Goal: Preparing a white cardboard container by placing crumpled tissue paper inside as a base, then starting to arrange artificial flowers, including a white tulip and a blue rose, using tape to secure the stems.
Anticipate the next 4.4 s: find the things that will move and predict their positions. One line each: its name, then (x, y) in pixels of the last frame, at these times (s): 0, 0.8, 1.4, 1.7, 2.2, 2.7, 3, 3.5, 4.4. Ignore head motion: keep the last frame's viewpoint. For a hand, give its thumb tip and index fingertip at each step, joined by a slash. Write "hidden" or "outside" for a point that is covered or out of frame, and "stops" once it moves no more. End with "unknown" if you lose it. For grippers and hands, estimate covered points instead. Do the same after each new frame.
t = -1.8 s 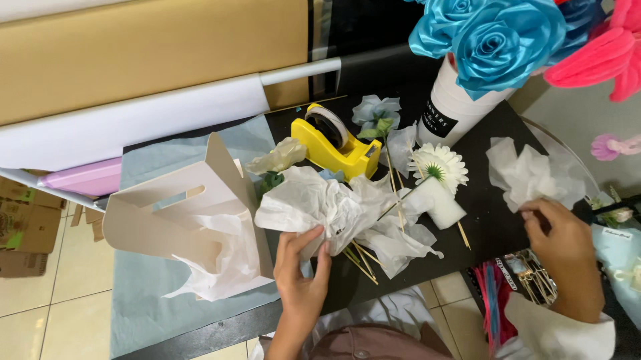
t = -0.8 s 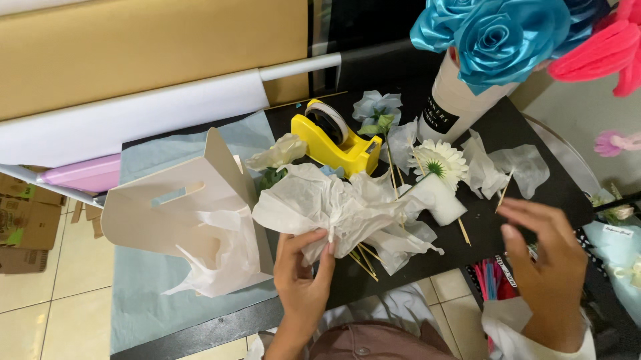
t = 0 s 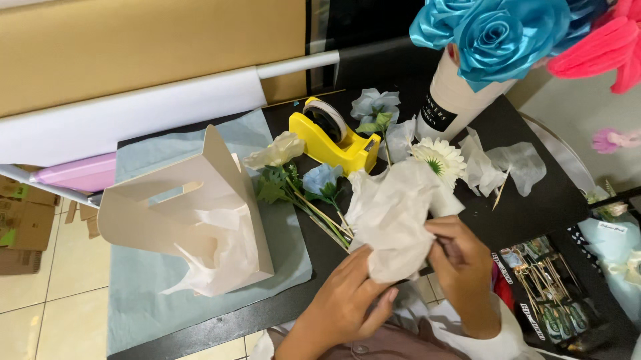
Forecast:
large crumpled white tissue paper: (395, 218) (568, 189) (524, 201) (543, 202) (538, 184) (536, 176) (539, 178) (540, 192) (549, 200)
white gerbera daisy: (437, 162) (437, 162) (432, 155) (429, 144) (452, 131) (467, 109) (468, 109) (419, 122) (409, 127)
left hand: (392, 295)/(398, 277) (357, 232)/(362, 220) (355, 232)/(361, 224) (362, 235)/(366, 226) (381, 237)/(390, 229) (391, 239)/(396, 229) (379, 239)/(384, 229) (374, 246)/(375, 237) (347, 236)/(342, 222)
right hand: (434, 251)/(423, 239) (567, 212)/(571, 211) (505, 223)/(514, 211) (556, 212)/(562, 207) (530, 239)/(550, 206) (510, 230)/(520, 206) (533, 228)/(540, 217) (507, 232)/(497, 225) (421, 201)/(421, 201)

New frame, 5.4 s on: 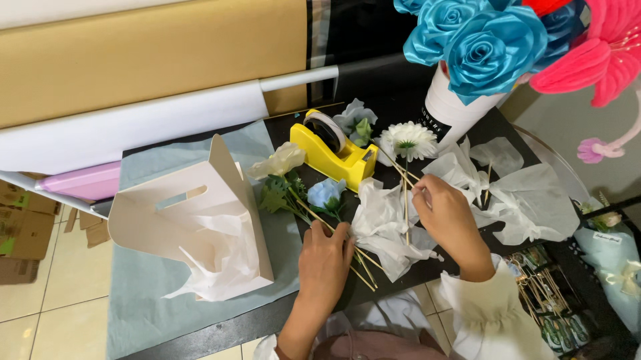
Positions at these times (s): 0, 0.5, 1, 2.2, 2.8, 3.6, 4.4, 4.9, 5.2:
white gerbera daisy: (409, 141) (409, 141) (428, 149) (430, 137) (434, 123) (476, 136) (479, 140) (472, 151) (468, 156)
pale blue flower on a skewer: (356, 120) (380, 107) (364, 121) (362, 117) (379, 119) (377, 113) (394, 73) (379, 96) (389, 96)
white tulip and blue rose bunch: (299, 184) (290, 183) (282, 182) (285, 182) (290, 176) (291, 174) (306, 156) (313, 149) (306, 142)
green leaf sprig: (274, 194) (271, 195) (270, 189) (276, 183) (289, 180) (323, 161) (346, 151) (373, 146) (375, 145)
white tissue tuft on a skewer: (385, 149) (385, 149) (385, 149) (402, 149) (414, 148) (432, 153) (453, 146) (429, 171) (438, 192)
left hand: (350, 244)/(345, 238) (351, 240)/(338, 237) (329, 243)/(327, 223) (332, 241)/(320, 215) (342, 244)/(320, 211) (333, 240)/(322, 210) (344, 228)/(336, 199) (361, 217)/(372, 199) (366, 215)/(368, 191)
right hand: (420, 199)/(420, 203) (432, 206)/(433, 203) (406, 217)/(415, 200) (433, 209)/(423, 193) (443, 203)/(430, 189) (463, 210)/(444, 194) (459, 240)/(460, 188) (434, 245)/(434, 203) (431, 217)/(464, 184)

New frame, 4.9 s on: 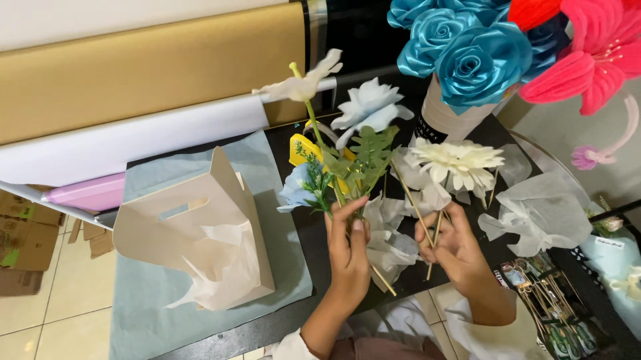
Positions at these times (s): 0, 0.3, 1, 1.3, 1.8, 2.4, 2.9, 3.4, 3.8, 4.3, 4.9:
white gerbera daisy: (457, 162) (456, 166) (436, 200) (415, 220) (410, 184) (449, 196) (397, 194) (377, 206) stops
pale blue flower on a skewer: (371, 109) (381, 108) (369, 125) (363, 121) (354, 115) (379, 113) (364, 130) (341, 154) (341, 154) (341, 154) hidden
white tulip and blue rose bunch: (309, 160) (303, 153) (271, 168) (276, 171) (277, 156) (283, 160) (327, 188) (356, 175) (380, 190) (378, 134) (394, 131)
green leaf sprig: (368, 156) (370, 155) (330, 161) (338, 158) (328, 153) (371, 183) (388, 245) (399, 214) (409, 227) (382, 202) (378, 213)
white tissue tuft on a skewer: (421, 180) (430, 200) (459, 191) (472, 187) (457, 150) hidden hidden hidden hidden hidden hidden
left hand: (358, 226)/(368, 207) (362, 223)/(364, 200) (346, 221)/(357, 204) (363, 217)/(366, 195) (339, 221)/(352, 201) (354, 246)/(354, 240) (334, 282)/(329, 298) (352, 259)/(346, 294) (347, 265)/(318, 254) (348, 241)/(334, 209) (339, 247)/(348, 226)
right hand: (431, 252)/(430, 210) (428, 224)/(459, 191) (427, 234)/(430, 213) (427, 235)/(430, 220) (444, 216)/(445, 209) (446, 229)/(445, 206) (443, 226)/(435, 217) (426, 223)/(421, 194) (413, 231)/(398, 202) (383, 148)/(372, 155) (393, 139)/(380, 144)

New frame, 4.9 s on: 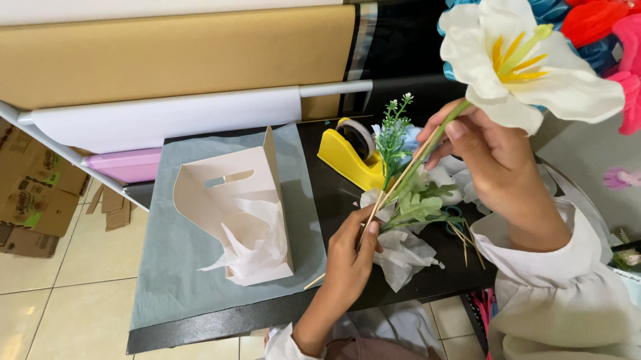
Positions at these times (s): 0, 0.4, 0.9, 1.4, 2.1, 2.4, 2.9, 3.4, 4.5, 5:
white tulip and blue rose bunch: (446, 125) (452, 124) (452, 114) (444, 112) (441, 119) (442, 119) (436, 123) (401, 119) (483, 101) (426, 95)
green leaf sprig: (416, 203) (415, 196) (421, 202) (412, 189) (418, 176) hidden hidden hidden (415, 192) (413, 210)
left hand: (374, 231)/(384, 213) (375, 225)/(379, 205) (373, 225)/(375, 206) (376, 220)/(374, 211) (375, 223)/(375, 210) (378, 223)/(375, 200) (395, 225)/(393, 193) (412, 241)/(412, 216) (401, 235)/(407, 218) (379, 244)/(385, 236)
right hand: (450, 129)/(434, 134) (445, 142)/(441, 126) (442, 146)/(449, 135) (434, 145)/(447, 140) (388, 222)/(381, 194) (379, 211)/(368, 199) (393, 213)/(371, 200) (398, 212)/(385, 210) (425, 180)/(414, 186) (385, 179)/(380, 178)

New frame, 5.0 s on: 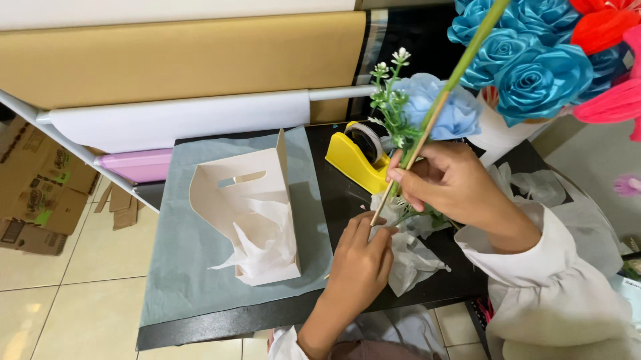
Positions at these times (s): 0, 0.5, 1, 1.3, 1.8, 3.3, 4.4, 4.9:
white tulip and blue rose bunch: (436, 100) (311, 52) (221, 129) (236, 130) (234, 160) (214, 222) (209, 210) (196, 197)
green leaf sprig: (421, 212) (424, 201) (427, 190) stops
left hand: (387, 246)/(393, 238) (249, 320)/(267, 304) (234, 274)/(239, 253) (213, 265)/(199, 244) (243, 234)/(225, 216) (215, 255)/(229, 239) (217, 234)/(206, 210) (272, 255)/(229, 214)
right hand: (394, 181)/(390, 180) (287, 173)/(296, 175) (230, 212)/(238, 211) (239, 230)/(245, 229) (244, 242)/(250, 237) (264, 224)/(258, 210) (276, 231)/(265, 221) (243, 228)/(227, 194)

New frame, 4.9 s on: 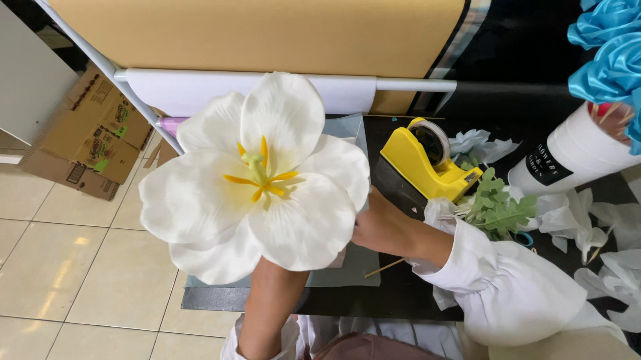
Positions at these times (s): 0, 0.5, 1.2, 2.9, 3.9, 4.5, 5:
white tulip and blue rose bunch: (262, 180) (265, 160) (282, 187) (271, 226) (278, 199) (275, 192) (272, 196)
left hand: (323, 249)/(286, 200) (302, 237)/(306, 195) (311, 224)/(276, 194) (255, 198)/(258, 204) (301, 246)/(282, 223) (320, 243)/(284, 211) (329, 241)/(289, 202)
right hand: (311, 223)/(299, 184) (313, 231)/(300, 192) (323, 220)/(313, 208) (333, 225)/(325, 212) (324, 231)/(308, 202) (297, 190)/(291, 192) (306, 198)/(294, 192)

